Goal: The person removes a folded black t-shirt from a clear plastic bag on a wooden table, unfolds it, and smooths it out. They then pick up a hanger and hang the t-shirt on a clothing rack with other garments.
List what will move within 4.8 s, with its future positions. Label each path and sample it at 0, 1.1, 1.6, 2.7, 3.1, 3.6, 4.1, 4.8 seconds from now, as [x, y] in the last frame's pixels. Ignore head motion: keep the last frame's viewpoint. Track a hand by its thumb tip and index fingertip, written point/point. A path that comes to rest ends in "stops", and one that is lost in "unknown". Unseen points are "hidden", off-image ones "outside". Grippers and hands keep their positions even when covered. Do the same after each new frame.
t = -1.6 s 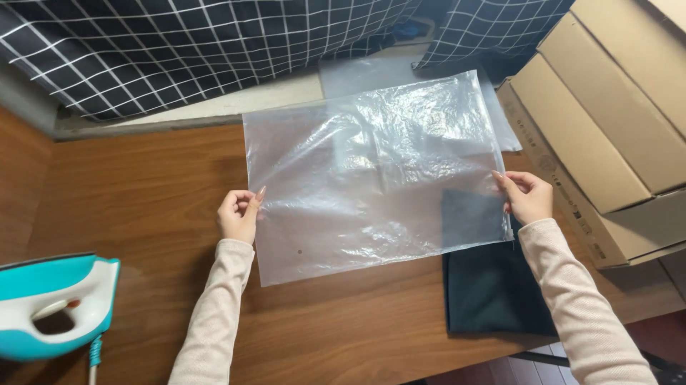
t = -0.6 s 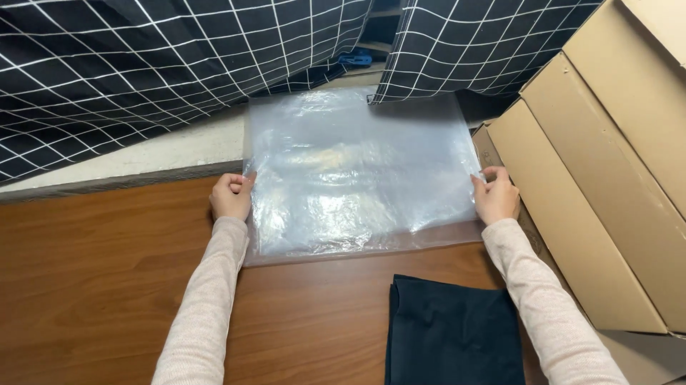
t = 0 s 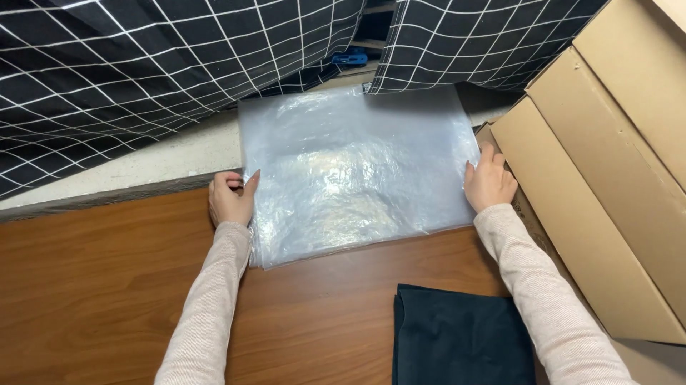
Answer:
left hand: [258, 176]/[239, 180] [336, 208]/[327, 186] [312, 204]/[293, 183] [349, 135]/[340, 113] [321, 128]/[306, 103] [298, 134]/[277, 110] [323, 115]/[310, 93] [290, 146]/[273, 124]
right hand: [469, 166]/[483, 151] [337, 207]/[326, 186] [433, 182]/[440, 158] [360, 136]/[362, 112] [389, 120]/[398, 101] [406, 122]/[419, 105] [375, 113]/[387, 103] [405, 129]/[408, 112]

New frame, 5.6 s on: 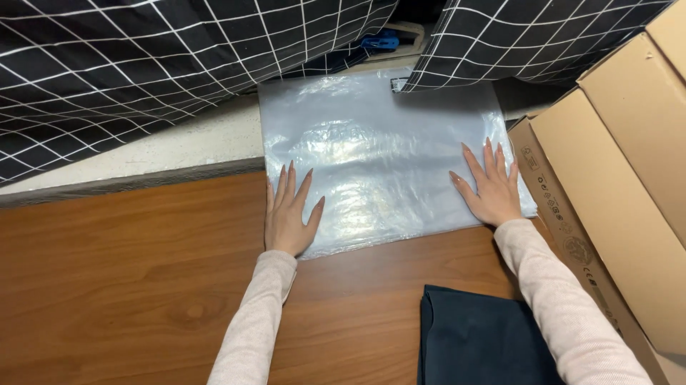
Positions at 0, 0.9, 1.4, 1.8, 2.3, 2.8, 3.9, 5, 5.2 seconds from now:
black printed t-shirt: [482, 344] [495, 359] [449, 351] [339, 358] [303, 382] outside [316, 380] outside outside
left hand: [323, 197]/[311, 172] [307, 321]/[294, 288] outside/[239, 384] outside outside outside outside outside outside
right hand: [452, 175]/[464, 150] [462, 364]/[493, 337] outside/[363, 353] outside outside outside outside outside/[397, 366] outside/[439, 371]

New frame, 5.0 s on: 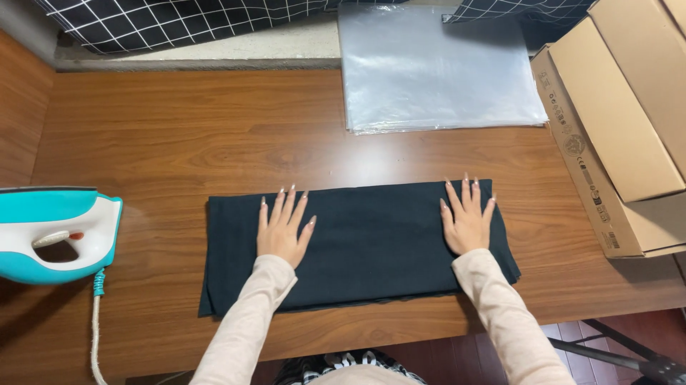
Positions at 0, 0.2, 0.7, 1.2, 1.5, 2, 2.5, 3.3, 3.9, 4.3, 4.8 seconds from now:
black printed t-shirt: [359, 246] [359, 246] [359, 246] [355, 248] [358, 246] [359, 242] [357, 245] [350, 249] [342, 222] stops
left hand: [315, 222]/[308, 196] [269, 244]/[262, 217] [204, 286]/[187, 310] [227, 296]/[200, 319] [221, 284]/[185, 263] [203, 297]/[198, 305] [229, 285]/[203, 274] [131, 186]/[140, 182] [296, 207]/[284, 178] [340, 272]/[336, 241] [257, 302]/[232, 272]
right hand: [442, 204]/[446, 184] [468, 213]/[474, 191] [512, 244]/[523, 273] [488, 259]/[513, 276] [488, 244]/[509, 227] [481, 242]/[501, 216] [481, 243]/[469, 243] [556, 149]/[510, 160] [424, 186]/[419, 169] [349, 260]/[341, 235] [453, 262]/[467, 237]

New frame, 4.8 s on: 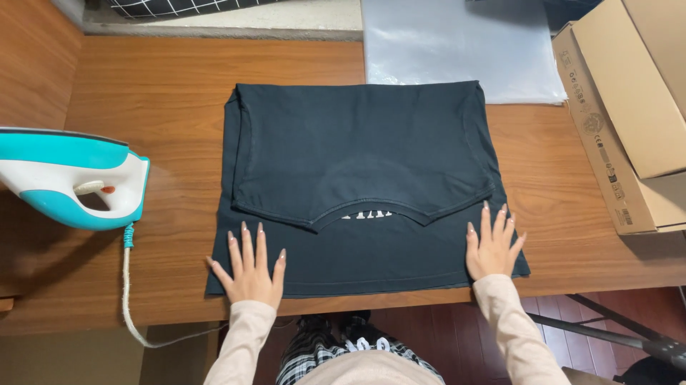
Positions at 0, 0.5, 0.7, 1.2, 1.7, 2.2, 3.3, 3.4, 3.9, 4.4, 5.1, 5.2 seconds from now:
black printed t-shirt: [362, 189] [362, 189] [362, 189] [361, 198] [359, 228] [363, 233] [383, 176] [377, 151] [371, 173] stops
left hand: [283, 256]/[260, 226] [301, 194]/[288, 165] [305, 189]/[294, 164] [277, 196]/[266, 173] [269, 258]/[258, 230] [241, 247]/[212, 235] [194, 48]/[219, 57] [214, 50]/[201, 35] [307, 151]/[300, 125] [345, 245]/[335, 212] [311, 270]/[296, 243] [284, 272]/[268, 245]
right hand: [471, 229]/[485, 206] [423, 192]/[426, 167] [418, 187]/[418, 164] [450, 189]/[458, 167] [452, 250]/[461, 225] [492, 236]/[512, 224] [570, 48]/[535, 55] [554, 50]/[530, 43] [427, 148]/[434, 125] [425, 214]/[425, 188] [427, 247]/[426, 222] [452, 241]/[451, 218]

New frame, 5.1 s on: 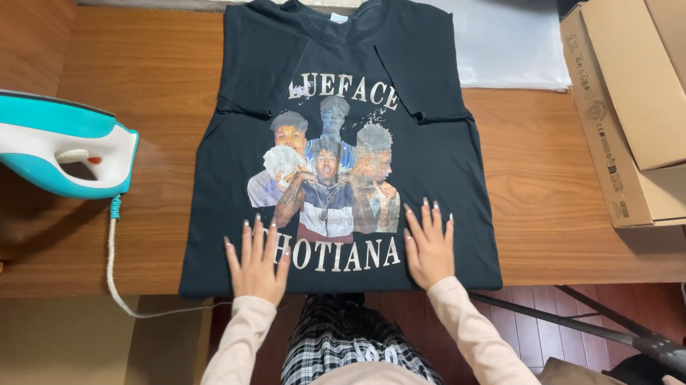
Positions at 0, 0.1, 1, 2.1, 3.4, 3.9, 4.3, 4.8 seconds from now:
black printed t-shirt: [338, 155] [338, 155] [338, 155] [343, 163] [351, 150] [351, 150] [351, 131] [345, 126]
left hand: [289, 251]/[275, 224] [264, 252]/[250, 225] [318, 205]/[308, 180] [277, 167]/[260, 139] [289, 192]/[273, 160] [322, 132]/[302, 110] [259, 125]/[252, 92] [227, 118]/[218, 93]
right hand: [406, 233]/[406, 209] [432, 229]/[433, 206] [401, 192]/[401, 168] [436, 164]/[440, 143] [471, 192]/[483, 170] [376, 141]/[381, 120] [380, 140]/[385, 121] [387, 143]/[392, 124]

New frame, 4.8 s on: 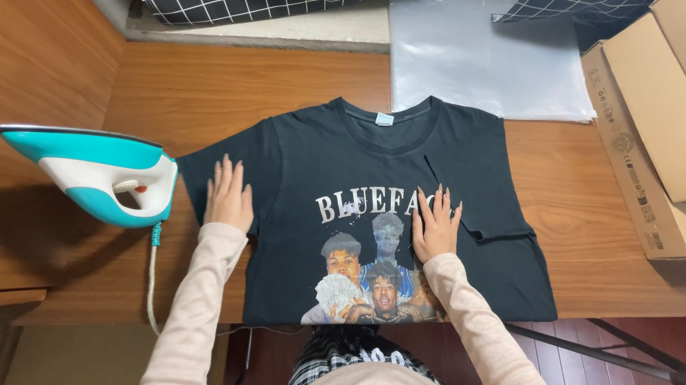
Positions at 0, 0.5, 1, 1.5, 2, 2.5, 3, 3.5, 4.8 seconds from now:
left hand: [249, 188]/[240, 162] [280, 175]/[275, 154] [265, 175]/[253, 152] [251, 177]/[239, 151] [248, 179]/[236, 160] [247, 179]/[233, 160] [374, 289]/[375, 258] [301, 235]/[299, 207] [338, 172]/[330, 146]
right hand: [414, 210]/[418, 190] [428, 222]/[440, 203] [442, 217]/[458, 209] [594, 208]/[608, 211] [471, 175]/[478, 159] [533, 204]/[549, 188] [384, 268]/[377, 243] [473, 231]/[475, 207] [405, 184]/[414, 153]

